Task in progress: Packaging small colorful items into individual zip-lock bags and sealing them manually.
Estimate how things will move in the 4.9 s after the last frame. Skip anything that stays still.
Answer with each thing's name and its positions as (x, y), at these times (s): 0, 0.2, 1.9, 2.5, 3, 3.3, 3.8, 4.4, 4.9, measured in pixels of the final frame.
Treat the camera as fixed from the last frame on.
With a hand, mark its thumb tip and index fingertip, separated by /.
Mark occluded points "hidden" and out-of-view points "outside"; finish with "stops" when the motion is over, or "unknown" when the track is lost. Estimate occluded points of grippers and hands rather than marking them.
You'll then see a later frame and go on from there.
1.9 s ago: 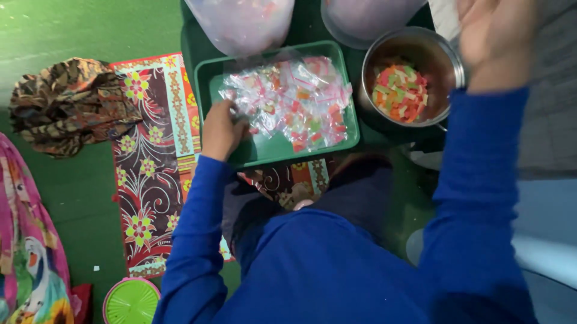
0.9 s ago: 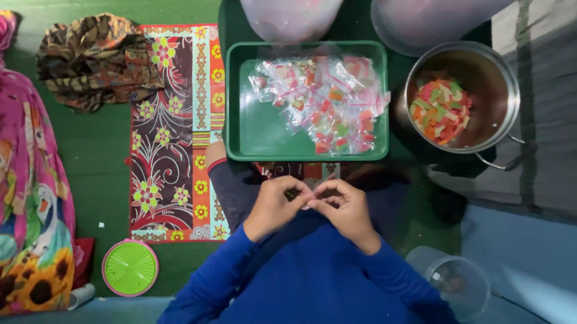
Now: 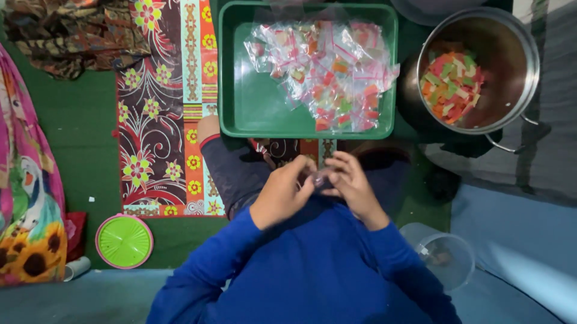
small clear zip-lock bag: hidden hidden (259, 76) (302, 138) (318, 172) (313, 168) (323, 179) (485, 87) hidden
left hand: (314, 181)/(315, 172) (315, 180)/(316, 169) (256, 87)/(253, 90) (311, 148)/(306, 144) (319, 177)/(315, 181) (309, 168)/(304, 169) (316, 180)/(317, 169) (284, 120)/(286, 105) (275, 122)/(272, 121)
right hand: (330, 173)/(335, 156) (335, 180)/(331, 176) outside (313, 167)/(322, 152) (323, 174)/(326, 180) (322, 169)/(330, 181) (331, 177)/(325, 171) (512, 96)/(509, 87) unknown

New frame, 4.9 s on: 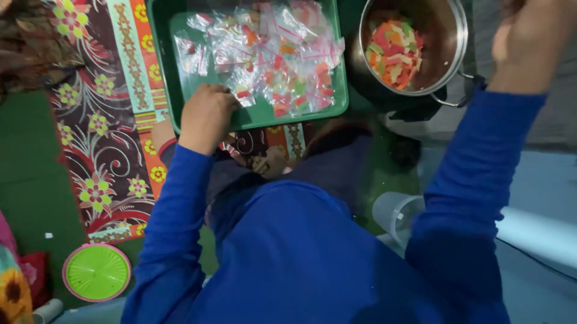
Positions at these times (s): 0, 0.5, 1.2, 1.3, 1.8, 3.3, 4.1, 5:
small clear zip-lock bag: (242, 95) (231, 85) (281, 152) (283, 151) (287, 163) (439, 46) hidden hidden
small clear zip-lock bag: hidden hidden hidden hidden hidden hidden (218, 69) (292, 154)
left hand: (232, 114)/(229, 114) (227, 95)/(223, 95) (277, 152)/(278, 149) (276, 155)/(277, 153) (288, 165)/(288, 171) (233, 84)/(224, 54) (213, 80)/(210, 82) (292, 158)/(289, 164)

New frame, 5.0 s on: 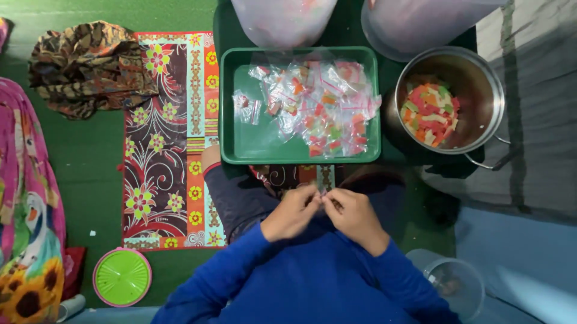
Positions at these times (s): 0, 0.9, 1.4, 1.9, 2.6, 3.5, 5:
small clear zip-lock bag: hidden hidden hidden hidden (325, 177) (331, 204) hidden
small clear zip-lock bag: (246, 107) (246, 107) (246, 107) (246, 107) (246, 107) (246, 107) (248, 142)
left hand: (321, 197)/(318, 203) (314, 199)/(317, 191) (284, 129)/(284, 128) (293, 142)/(270, 122) (318, 191)/(316, 190) (321, 208)/(319, 193) (234, 139)/(237, 138)
right hand: (324, 199)/(326, 205) (333, 198)/(330, 196) (401, 163)/(405, 160) (333, 175)/(334, 169) (316, 195)/(322, 187) (339, 202)/(333, 193) unknown

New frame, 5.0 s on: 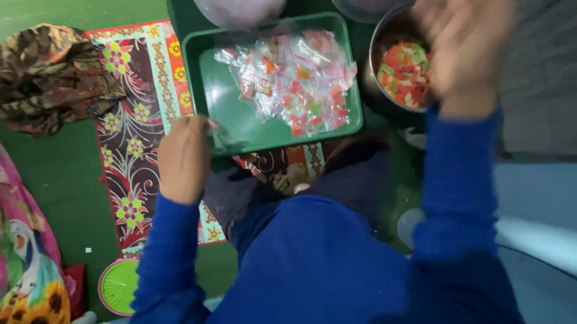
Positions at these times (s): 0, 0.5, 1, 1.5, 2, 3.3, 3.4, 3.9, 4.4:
small clear zip-lock bag: (216, 133) (298, 171) (304, 176) (296, 177) (308, 174) hidden hidden hidden hidden
small clear zip-lock bag: hidden hidden hidden hidden hidden (234, 114) (246, 136) (297, 166) (306, 174)
left hand: (205, 133)/(208, 131) (297, 177)/(294, 174) (303, 178)/(300, 185) (293, 183)/(292, 178) (302, 176)/(297, 167) (222, 112)/(227, 103) (236, 129)/(242, 121) (289, 173)/(288, 172) (303, 179)/(301, 185)

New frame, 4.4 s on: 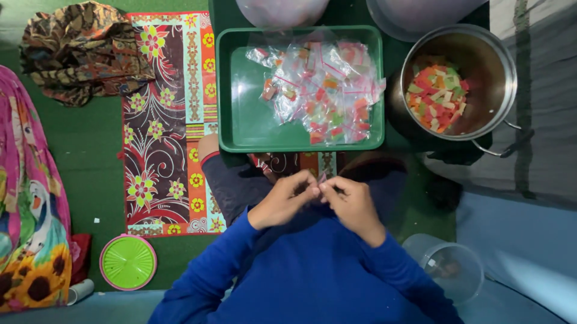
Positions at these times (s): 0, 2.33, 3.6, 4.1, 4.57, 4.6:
small clear zip-lock bag: hidden (262, 108) (312, 184) (320, 186) (431, 127) (449, 119)
left hand: (318, 187)/(315, 192) (260, 106)/(257, 106) (305, 189)/(305, 182) (312, 188)/(309, 175) (290, 122)/(277, 95) (286, 119)/(274, 97)
right hand: (321, 187)/(320, 192) (557, 35)/(550, 30) (317, 182)/(326, 185) (336, 186)/(340, 180) (464, 141)/(471, 134) (481, 132)/(486, 124)

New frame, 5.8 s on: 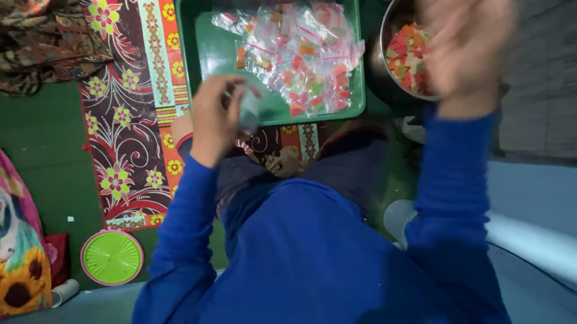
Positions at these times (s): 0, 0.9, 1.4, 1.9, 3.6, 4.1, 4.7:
small clear zip-lock bag: (248, 106) (289, 149) (295, 163) (308, 162) hidden hidden hidden
small clear zip-lock bag: hidden hidden hidden hidden (234, 70) (285, 113) (292, 141)
left hand: (242, 91)/(245, 84) (288, 161)/(285, 157) (291, 161)/(288, 166) (294, 160)/(293, 153) (228, 73)/(228, 72) (300, 119)/(279, 89) (288, 138)/(290, 133)
right hand: outside/(425, 37) (299, 156)/(308, 147) (301, 163)/(304, 169) (310, 156)/(304, 148) outside/(483, 1) (287, 135)/(299, 107) (299, 136)/(302, 135)

